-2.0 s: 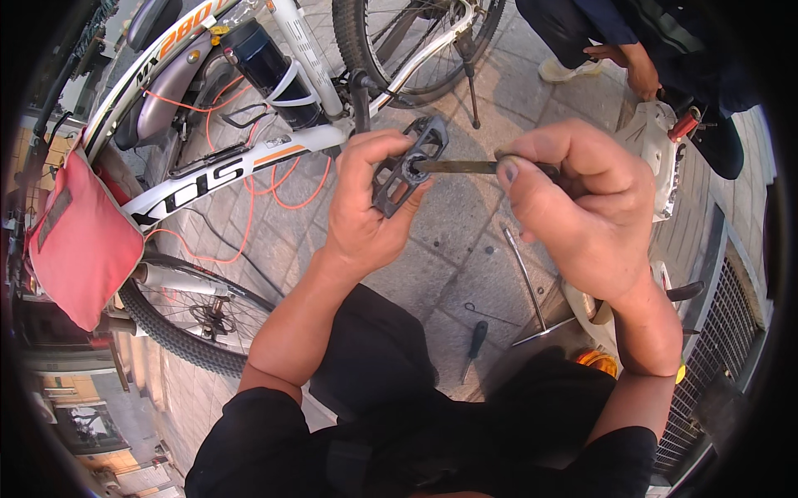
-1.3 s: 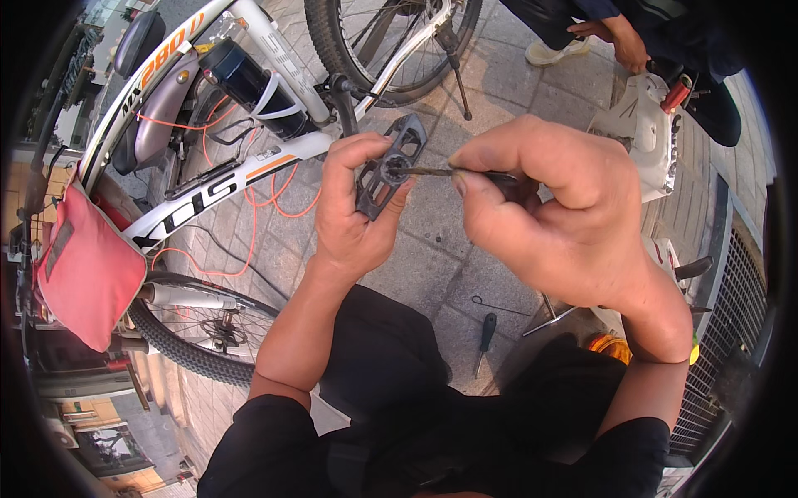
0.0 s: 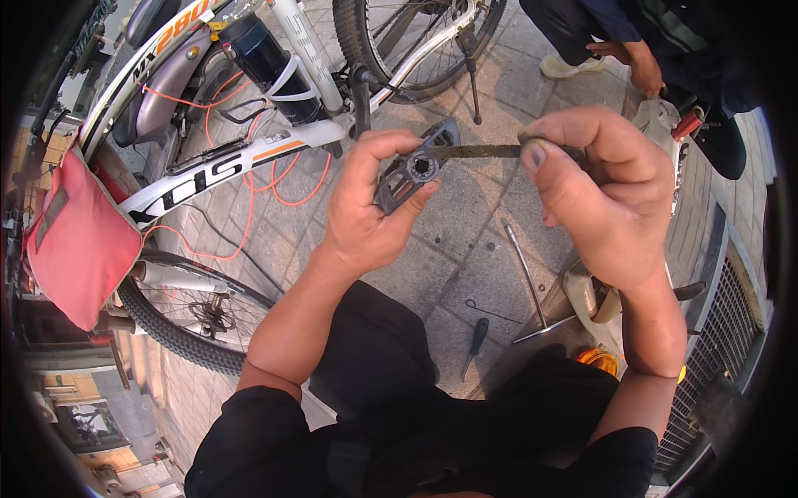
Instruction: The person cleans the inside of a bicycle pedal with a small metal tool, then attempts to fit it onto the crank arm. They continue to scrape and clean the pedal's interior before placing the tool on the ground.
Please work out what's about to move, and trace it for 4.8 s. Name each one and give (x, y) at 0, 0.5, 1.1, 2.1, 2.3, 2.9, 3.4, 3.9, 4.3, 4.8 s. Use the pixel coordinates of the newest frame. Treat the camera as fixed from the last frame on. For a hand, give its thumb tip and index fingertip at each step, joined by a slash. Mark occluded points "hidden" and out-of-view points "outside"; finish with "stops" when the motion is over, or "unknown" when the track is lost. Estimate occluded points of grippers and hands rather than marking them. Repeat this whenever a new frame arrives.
black bicycle pedal: (418, 167) (420, 169) (392, 151) (388, 151) (389, 150) (399, 152) (400, 145) (420, 144) (514, 214) (542, 287)
flat metal scraper blade: (496, 151) (496, 160) (449, 197) (436, 204) (428, 211) (442, 229) (446, 225) (501, 230) (626, 64) (544, 138)
left hand: (432, 185)/(411, 144) (437, 187)/(418, 146) (412, 166)/(378, 130) (415, 168)/(379, 131) (417, 167)/(381, 131) (413, 161)/(380, 127) (412, 158)/(376, 124) (436, 166)/(407, 124) (491, 234)/(500, 200) (521, 297)/(520, 274)
right hand: (536, 159)/(530, 142) (540, 157)/(533, 144) (487, 234)/(476, 207) (474, 242)/(462, 219) (469, 247)/(456, 226) (477, 271)/(472, 256) (488, 264)/(478, 250) (519, 264)/(523, 226) (665, 132)/(652, 87) (572, 147)/(569, 136)

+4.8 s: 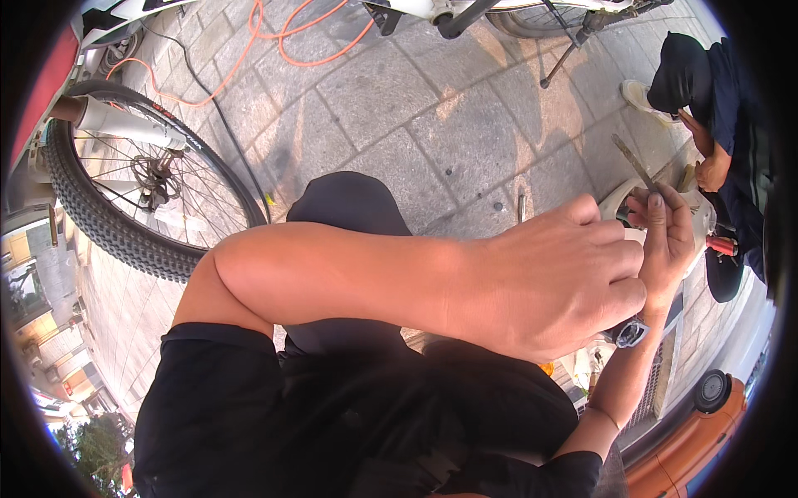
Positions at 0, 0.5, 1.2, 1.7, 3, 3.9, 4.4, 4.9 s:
black bicycle pedal: (626, 331) (631, 260) (625, 253) (595, 233) hidden (543, 83) (558, 106) (563, 115)
flat metal scraper blade: (638, 168) (670, 173) (679, 171) (687, 171) (518, 231) (550, 187) (488, 242) (488, 242)
thin wire pick with looped end: (478, 275) (478, 275) (478, 275) (478, 275) (478, 275) (478, 275) (478, 275) (469, 258)
left hand: (601, 326)/(611, 305) (614, 279)/(622, 240) (598, 265)/(602, 228) (571, 238)/(598, 219) (609, 156)/(619, 136) (589, 118)/(605, 94) (597, 143)/(618, 119) (604, 159)/(626, 141)
right hand: (659, 198)/(657, 184) (679, 200)/(669, 189) (685, 205)/(684, 185) (686, 222)/(699, 191) (532, 227)/(528, 225) (559, 195)/(553, 192) (503, 250)/(505, 244) (459, 257)/(465, 251)

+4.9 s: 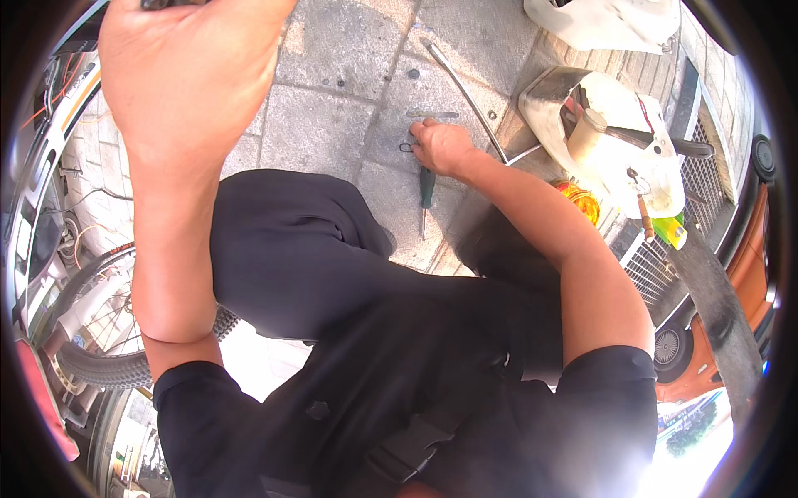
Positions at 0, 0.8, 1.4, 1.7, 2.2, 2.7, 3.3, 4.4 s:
black bicycle pedal: (170, 4) outside outside outside outside outside outside outside
thin wire pick with looped end: (413, 148) (528, 189) (600, 224) (596, 216) (565, 165) outside (437, 25) (435, 28)
right hand: (420, 148)/(423, 138) (475, 146)/(485, 139) (602, 234)/(605, 226) (596, 227)/(598, 219) (609, 221)/(598, 188) (467, 13)/(462, 15) (453, 45)/(458, 52) (454, 47)/(457, 56)

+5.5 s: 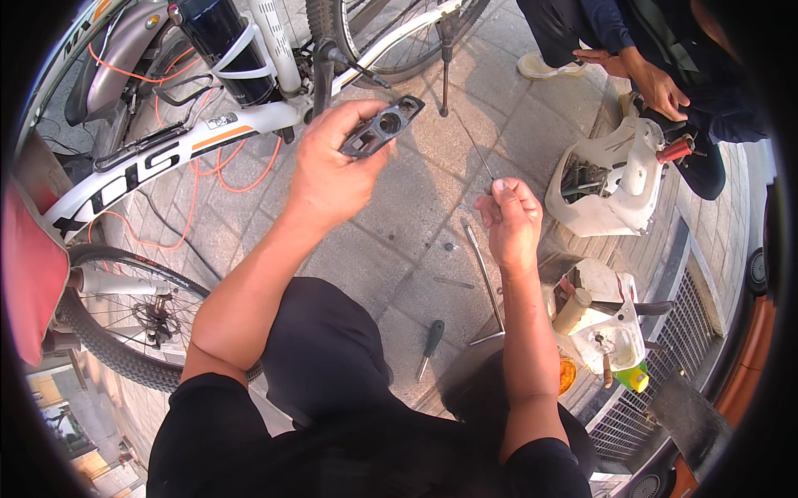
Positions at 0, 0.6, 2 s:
black bicycle pedal: (382, 127) (370, 124) (357, 132)
thin wire pick with looped end: (479, 152) (442, 171) (439, 188)
left hand: (386, 139)/(381, 113) (370, 138)/(369, 104) (340, 141)/(363, 115)
right hand: (501, 183)/(492, 190) (481, 200)/(477, 209) (472, 226)/(482, 231)

